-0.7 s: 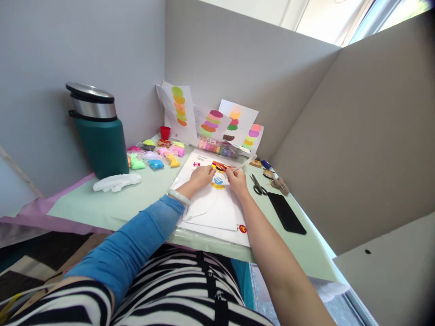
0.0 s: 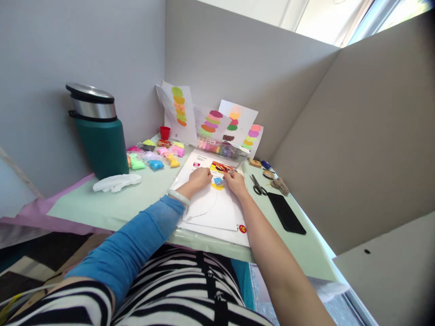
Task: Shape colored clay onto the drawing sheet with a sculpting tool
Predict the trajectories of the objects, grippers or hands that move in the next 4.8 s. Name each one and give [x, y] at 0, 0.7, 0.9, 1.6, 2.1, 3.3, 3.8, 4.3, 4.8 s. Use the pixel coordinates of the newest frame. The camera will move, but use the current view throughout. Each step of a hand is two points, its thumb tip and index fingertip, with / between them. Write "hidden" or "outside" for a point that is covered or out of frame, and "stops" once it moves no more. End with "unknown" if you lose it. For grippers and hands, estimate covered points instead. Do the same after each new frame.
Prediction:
white plastic sculpting tool: [237, 166] [237, 166] [237, 166] [237, 166] [237, 165] [234, 160] [227, 162] [231, 168] [233, 171]
left hand: [210, 175]/[210, 176] [210, 175]/[210, 176] [210, 175]/[210, 176] [209, 175]/[210, 176] [210, 175]/[210, 176] [228, 168]/[220, 174] [222, 173]/[218, 178] [221, 178]/[217, 181] [224, 182]/[221, 182]
right hand: [227, 174]/[223, 178] [228, 174]/[225, 179] [228, 173]/[225, 178] [228, 173]/[224, 179] [230, 172]/[226, 178] [231, 165]/[226, 172] [231, 168]/[226, 171] [235, 170]/[228, 173] [232, 176]/[225, 177]

